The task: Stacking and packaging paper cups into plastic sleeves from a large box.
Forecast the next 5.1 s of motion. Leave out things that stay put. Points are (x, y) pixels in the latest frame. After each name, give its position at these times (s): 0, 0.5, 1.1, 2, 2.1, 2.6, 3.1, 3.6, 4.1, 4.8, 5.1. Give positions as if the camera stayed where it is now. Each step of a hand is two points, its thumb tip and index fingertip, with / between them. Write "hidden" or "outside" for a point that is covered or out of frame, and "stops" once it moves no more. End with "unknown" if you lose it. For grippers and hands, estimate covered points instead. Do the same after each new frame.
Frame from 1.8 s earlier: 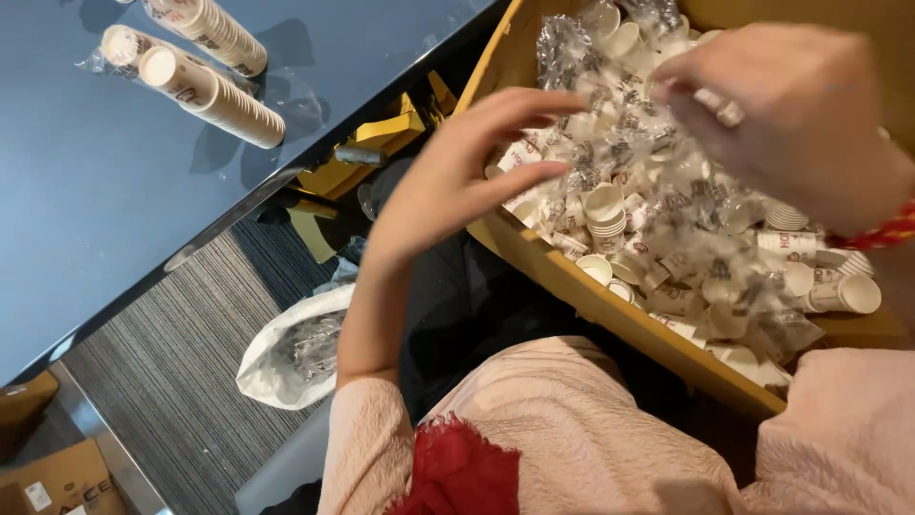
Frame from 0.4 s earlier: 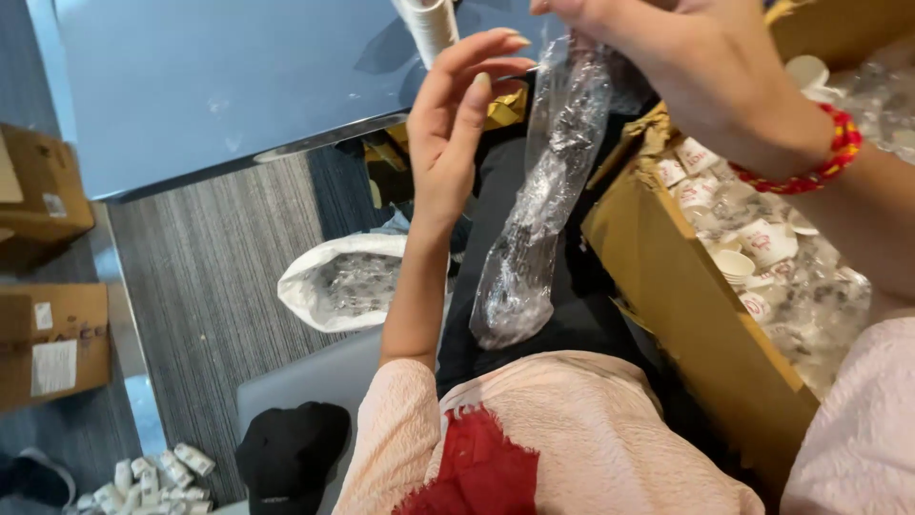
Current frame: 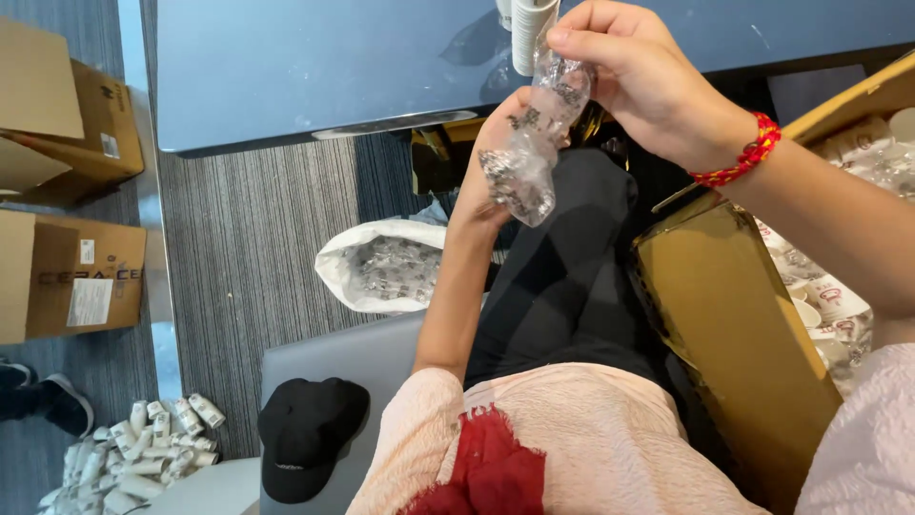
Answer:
clear printed plastic sleeve: (532, 147) outside outside outside (580, 68) (565, 218) (584, 39) outside outside outside (509, 31)
tall stack of white paper cups: (532, 34) (532, 34) (532, 34) (532, 34) (532, 34) (532, 34) (532, 34) (532, 34) (532, 34) (520, 39) (515, 44)
left hand: (532, 109)/(546, 96) outside outside outside outside (536, 92)/(526, 96) outside outside outside (495, 42)/(497, 48) (493, 71)/(491, 57)
right hand: (561, 33)/(555, 49) outside outside outside outside (548, 70)/(539, 86) outside outside outside (530, 16)/(529, 25) (527, 40)/(524, 28)

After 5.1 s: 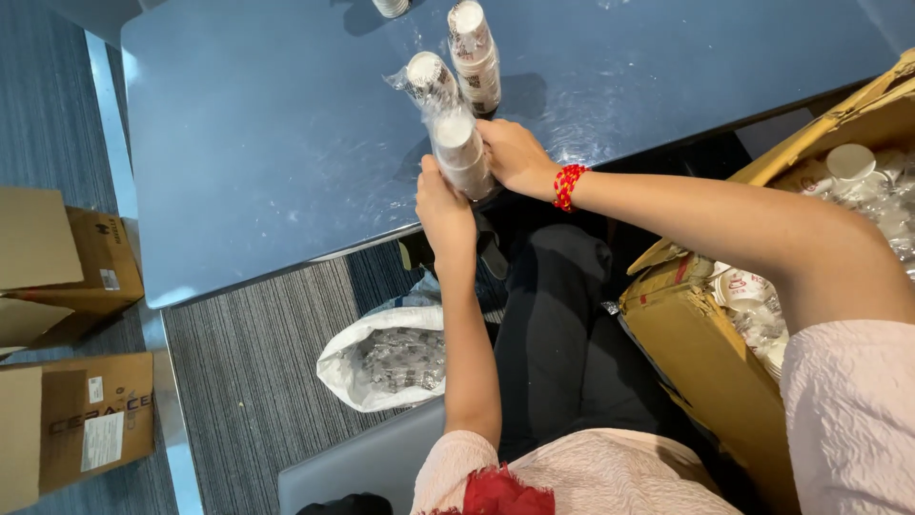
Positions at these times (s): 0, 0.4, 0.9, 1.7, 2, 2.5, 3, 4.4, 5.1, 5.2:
clear printed plastic sleeve: (457, 143) (521, 300) (638, 385) (640, 370) (712, 412) (649, 428) (602, 439) (389, 102) (407, 60) (424, 35)
tall stack of white paper cups: (463, 157) (517, 278) (624, 365) (632, 358) (706, 411) (638, 410) (587, 416) (391, 102) (410, 60) (428, 34)
left hand: (450, 178)/(446, 167) (483, 191)/(480, 189) (594, 294)/(598, 283) (626, 332)/(583, 247) (640, 356)/(562, 255) (613, 334)/(576, 304) (473, 357)/(460, 322) (410, 135)/(377, 113) (435, 146)/(388, 67) (447, 148)/(386, 67)
right hand: (475, 148)/(471, 137) (501, 165)/(518, 195) (602, 357)/(618, 322) (651, 328)/(645, 313) (668, 324)/(664, 314) (630, 384)/(616, 332) (616, 414)/(588, 332) (626, 451)/(578, 387) (622, 440)/(589, 395) (621, 441)/(589, 397)

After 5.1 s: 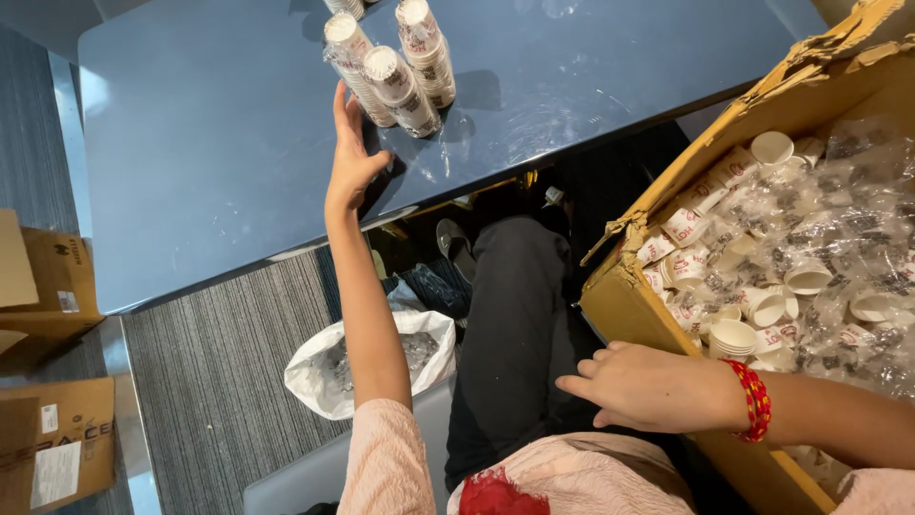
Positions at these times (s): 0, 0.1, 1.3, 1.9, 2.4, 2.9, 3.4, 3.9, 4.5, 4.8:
clear printed plastic sleeve: (355, 69) (368, 42) (368, 42) hidden hidden hidden hidden hidden hidden hidden
tall stack of white paper cups: (357, 69) (372, 42) (372, 42) hidden hidden hidden hidden hidden hidden hidden
tall stack of white paper cups: hidden hidden hidden hidden hidden (780, 257) (763, 277) (761, 263) (758, 246) (775, 237)
left hand: (397, 153)/(342, 78) (408, 154)/(340, 78) (441, 161)/(360, 123) (737, 362)/(723, 332) (727, 342)/(723, 332) (727, 343)/(720, 333) stops
right hand: (602, 427)/(567, 386) (601, 428)/(568, 388) (676, 346)/(652, 322) (832, 282)/(819, 279) (737, 345)/(740, 316) (785, 281)/(788, 282) (760, 298)/(786, 298) (726, 310)/(736, 285) (721, 273)/(761, 243) (727, 250)/(792, 222)

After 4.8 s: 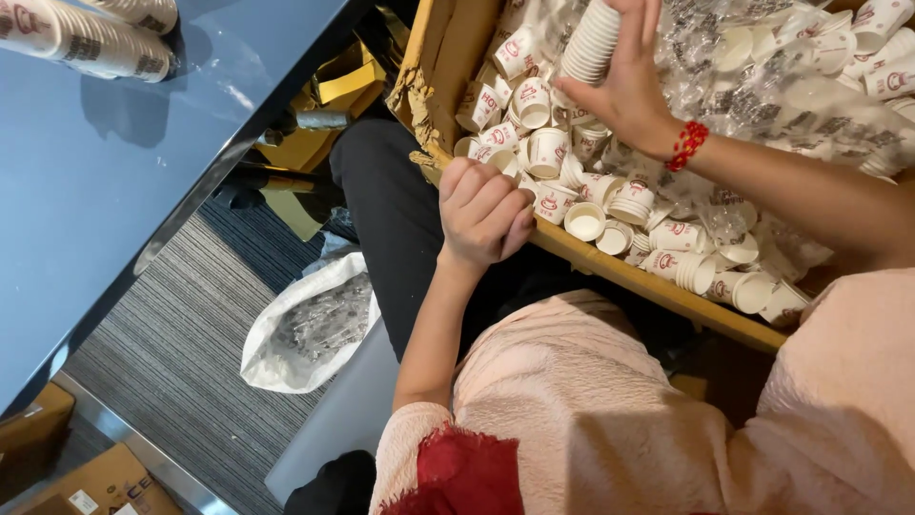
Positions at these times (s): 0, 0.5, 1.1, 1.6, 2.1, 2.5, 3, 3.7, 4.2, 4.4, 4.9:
tall stack of white paper cups: (592, 43) (584, 71) (564, 134) (561, 160) (567, 137) (406, 278) (116, 128) (170, 73) (149, 94) stops
short stack of red-printed paper cups: hidden hidden hidden hidden hidden hidden hidden hidden hidden (539, 137) (493, 167)
left hand: (535, 202)/(527, 193) (535, 204)/(527, 194) (530, 206)/(523, 194) (530, 210)/(520, 194) (541, 219)/(528, 183) (477, 273)/(350, 249) (150, 118)/(111, 118) (219, 84)/(143, 84) (563, 237)/(547, 193) (555, 245)/(543, 214) (543, 188)/(437, 125)
right hand: (559, 81)/(597, 18) (552, 97)/(611, 39) (539, 169)/(586, 89) (543, 198)/(559, 122) (550, 131)/(568, 96) (453, 187)/(424, 139) (425, 334)/(387, 297) (503, 103)/(488, 77) (551, 143)/(519, 106) (546, 130)/(523, 94) (512, 156)/(462, 93)

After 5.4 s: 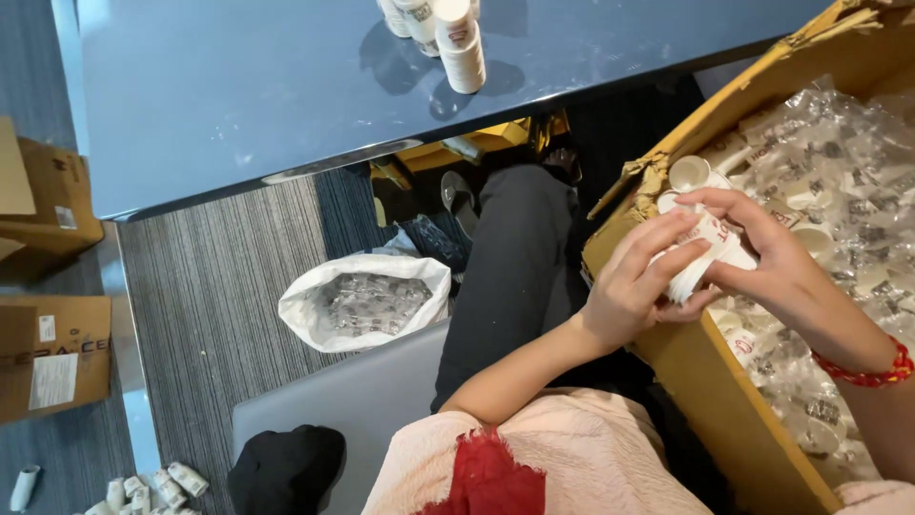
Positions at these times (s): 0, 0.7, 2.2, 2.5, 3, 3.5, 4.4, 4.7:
tall stack of white paper cups: (459, 46) (459, 46) (435, 36) (447, 36) stops
short stack of red-printed paper cups: (689, 265) outside hidden hidden hidden hidden hidden hidden
short stack of red-printed paper cups: (718, 232) (741, 223) (429, 8) outside stops
clear printed plastic sleeve: hidden hidden hidden hidden hidden (755, 195) (773, 169) (749, 180)
left hand: (710, 281)/(699, 238) (469, 50)/outside (455, 82)/(419, 37) (462, 134)/(430, 99) (528, 248)/(531, 240) (534, 253)/(538, 247) (533, 257)/(538, 253) (531, 251)/(534, 243)
right hand: (706, 266)/(685, 200) (716, 238)/(716, 181) (421, 49)/outside (583, 76)/outside (670, 244)/(689, 200) (712, 232)/(724, 232) (843, 152)/(824, 144) (837, 161)/(815, 160)

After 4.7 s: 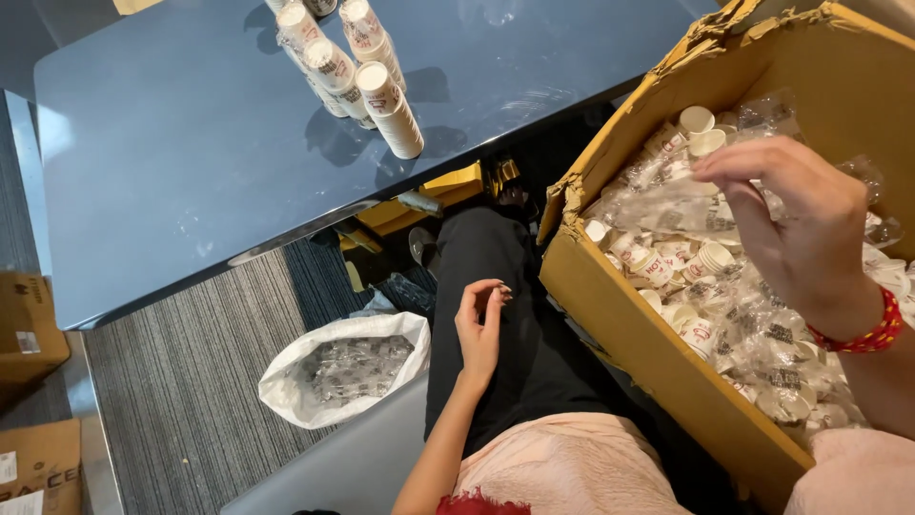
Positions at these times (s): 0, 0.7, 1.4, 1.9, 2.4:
clear printed plastic sleeve: (661, 197) (537, 250) (476, 317) (421, 296) (459, 353)
left hand: (499, 292)/(501, 284) (502, 269)/(478, 204) (506, 319)/(484, 312) (429, 303)/(420, 299) (444, 280)/(427, 248)
right hand: (726, 169)/(708, 172) (616, 222)/(609, 203) (554, 265)/(536, 245) (478, 239)/(464, 238) (458, 260)/(449, 267)

